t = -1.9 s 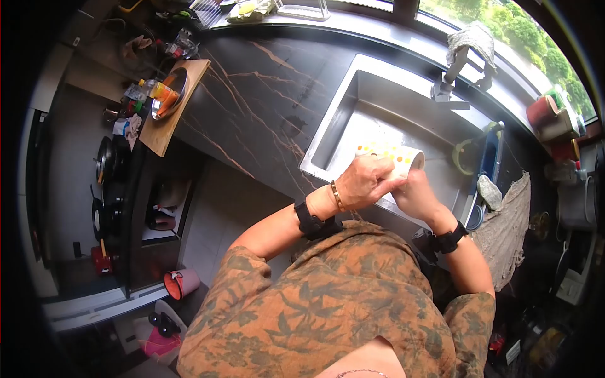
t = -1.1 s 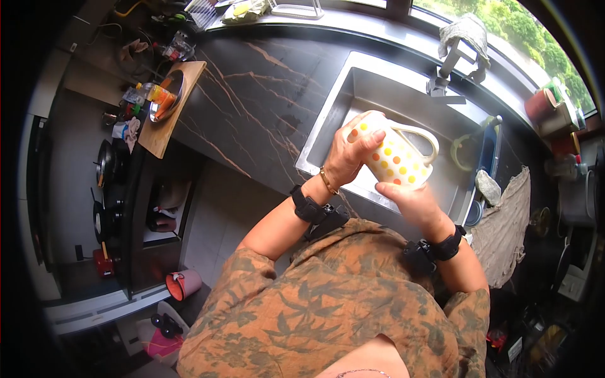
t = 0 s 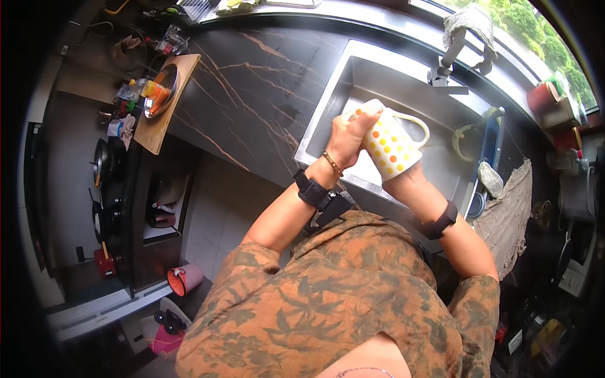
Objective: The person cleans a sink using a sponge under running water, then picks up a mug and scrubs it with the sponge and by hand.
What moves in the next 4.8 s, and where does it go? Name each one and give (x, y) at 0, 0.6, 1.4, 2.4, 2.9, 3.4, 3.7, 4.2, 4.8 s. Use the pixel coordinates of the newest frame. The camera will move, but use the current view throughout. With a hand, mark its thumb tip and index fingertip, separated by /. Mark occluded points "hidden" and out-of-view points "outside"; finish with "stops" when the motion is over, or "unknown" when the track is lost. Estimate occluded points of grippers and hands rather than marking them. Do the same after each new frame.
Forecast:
white polka-dot mug: (386, 141) (383, 129) (392, 132) (397, 125) (397, 127) (403, 137) (407, 125) (402, 128) (399, 129)
left hand: (376, 111)/(381, 111) (363, 104)/(369, 104) (383, 127)/(378, 107) (395, 129)/(381, 102) (392, 114)/(380, 105) (394, 114)/(399, 123) (408, 137)/(392, 103) (394, 112)/(391, 107) (385, 111)/(387, 102)
right hand: (377, 163)/(369, 137) (367, 150)/(373, 125) (392, 144)/(389, 128) (401, 130)/(402, 115) (397, 137)/(396, 120) (396, 158)/(394, 138) (414, 131)/(415, 120) (397, 145)/(404, 123) (409, 124)/(410, 119)

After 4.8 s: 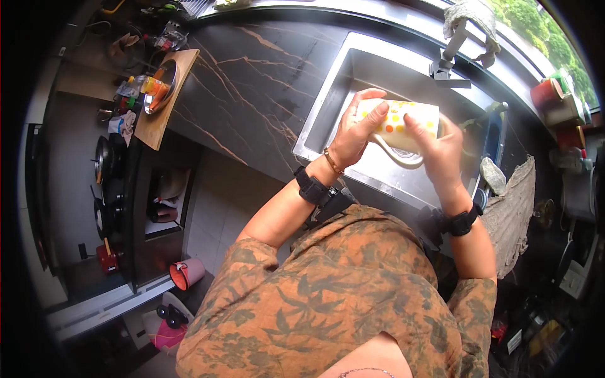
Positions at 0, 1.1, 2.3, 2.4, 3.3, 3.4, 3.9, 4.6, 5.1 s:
white polka-dot mug: (397, 123) (395, 133) (400, 136) (400, 128) (390, 130) (396, 132) (399, 134) (401, 153) (399, 152)
yellow and green sponge: hidden hidden hidden hidden (434, 142) (442, 145) (439, 141) (435, 137) (424, 134)
left hand: (382, 104)/(385, 95) (379, 100)/(383, 103) (390, 105)/(398, 118) (391, 114)/(390, 104) (378, 127)/(376, 101) (386, 135)/(377, 101) (390, 142)/(381, 102) (394, 128)/(390, 124) (389, 118)/(400, 124)
right hand: (407, 118)/(408, 112) (389, 159)/(388, 132) (393, 165)/(392, 143) (399, 145)/(406, 127) (443, 132)/(423, 133) (433, 136)/(427, 128) (433, 137)/(430, 136) (418, 142)/(426, 135) (422, 136)/(422, 122)

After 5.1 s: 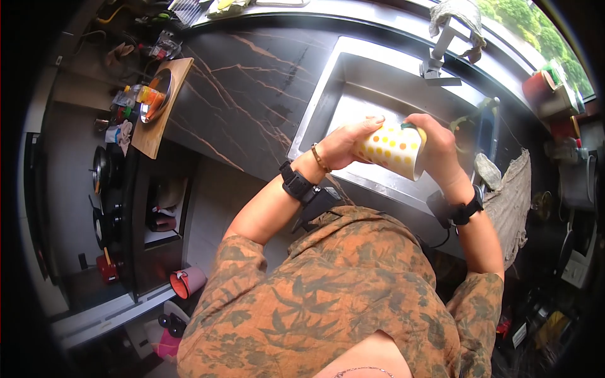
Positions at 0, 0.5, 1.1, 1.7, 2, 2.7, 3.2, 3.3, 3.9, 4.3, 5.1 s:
white polka-dot mug: (390, 150) (369, 132) (374, 148) (383, 155) (373, 158) (394, 165) (390, 154) (385, 150) (384, 143) (377, 142) (388, 147)
yellow and green sponge: (414, 131) (453, 115) (392, 157) hidden hidden hidden hidden hidden hidden (392, 179) hidden
left hand: (378, 118)/(390, 123) (331, 104)/(374, 107) (351, 113)/(380, 118) (359, 126)/(374, 127) (352, 131)/(366, 134) (384, 138)/(384, 134) (385, 128)/(382, 122) (378, 121)/(382, 117) (374, 116)/(375, 108) (359, 113)/(364, 107) (376, 123)/(374, 110)
right hand: (412, 134)/(412, 119) (479, 111)/(441, 98) (402, 168)/(404, 131) (371, 164)/(367, 144) (377, 171)/(369, 162) (375, 173)/(363, 156) (375, 167)/(365, 145) (371, 162)/(362, 136) (366, 158)/(359, 139) (387, 174)/(375, 145) (393, 175)/(381, 158)

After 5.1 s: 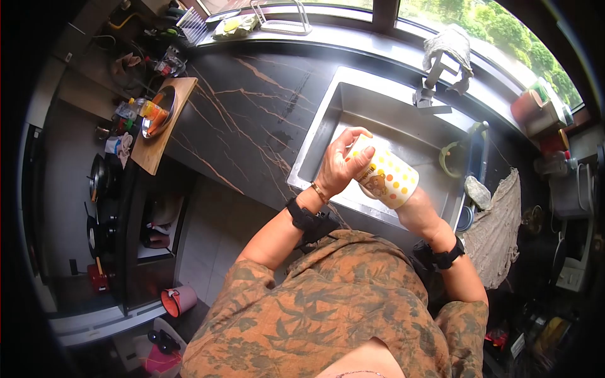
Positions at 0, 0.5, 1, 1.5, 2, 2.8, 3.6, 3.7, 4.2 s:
white polka-dot mug: (384, 174) (378, 180) (382, 172) (391, 163) (388, 172) (388, 163) (387, 165) (387, 172) (393, 170)
left hand: (374, 152)/(371, 140) (366, 147)/(374, 153) (360, 136)/(381, 146) (376, 155)/(375, 137) (375, 160)/(373, 140) (386, 181)/(376, 140) (374, 145)/(379, 147) (376, 148)/(383, 150) (389, 187)/(380, 143)
right hand: (388, 199)/(377, 184) (383, 216)/(363, 193) (382, 197)/(373, 177) (387, 189)/(382, 169) (376, 200)/(376, 175) (395, 168)/(394, 158) (379, 188)/(383, 166) (380, 196)/(382, 172) (403, 179)/(393, 157)

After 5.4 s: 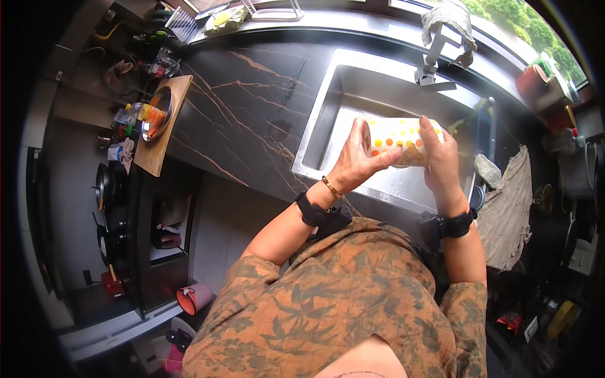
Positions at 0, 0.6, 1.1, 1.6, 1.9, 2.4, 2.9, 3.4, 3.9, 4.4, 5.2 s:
white polka-dot mug: (402, 140) (393, 139) (391, 162) (393, 173) (397, 165) (389, 161) (387, 165) (393, 139) (393, 142) (391, 144) (390, 153)
left hand: (402, 154)/(379, 130) (369, 122)/(391, 133) (367, 136)/(384, 151) (376, 137)/(390, 152) (384, 136)/(389, 154) (370, 124)/(388, 141) (372, 131)/(382, 134) (385, 150)/(379, 114) (385, 133)/(386, 128) (383, 135)/(387, 130) (385, 134)/(380, 128)
right hand: (420, 125)/(411, 124) (387, 154)/(391, 139) (414, 199)/(393, 161) (372, 214)/(362, 176) (380, 178)/(371, 168) (392, 194)/(368, 152) (382, 189)/(362, 164) (390, 159)/(389, 135) (383, 158)/(388, 134) (382, 171)/(380, 146) (371, 182)/(375, 155)

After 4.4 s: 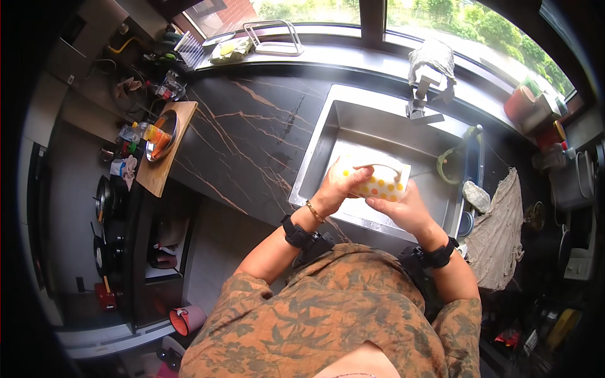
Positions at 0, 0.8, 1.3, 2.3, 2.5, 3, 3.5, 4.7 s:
white polka-dot mug: (377, 178) (377, 185) (380, 172) (371, 184) (375, 179) (370, 177) (381, 190) (374, 191)
yellow and green sponge: hidden hidden hidden (417, 178) (405, 202) hidden hidden hidden
left hand: (370, 169)/(375, 165) (372, 168)/(369, 162) (376, 179)/(363, 148) (368, 211)/(351, 162) (357, 170)/(365, 157) (344, 155)/(367, 163) (362, 175)/(361, 157) (369, 157)/(376, 177)
right hand: (369, 202)/(368, 180) (360, 211)/(363, 187) (393, 163)/(387, 163) (396, 165)/(390, 173) (380, 190)/(388, 183) (397, 193)/(391, 192) (387, 187)/(388, 179) (392, 185)/(390, 173)

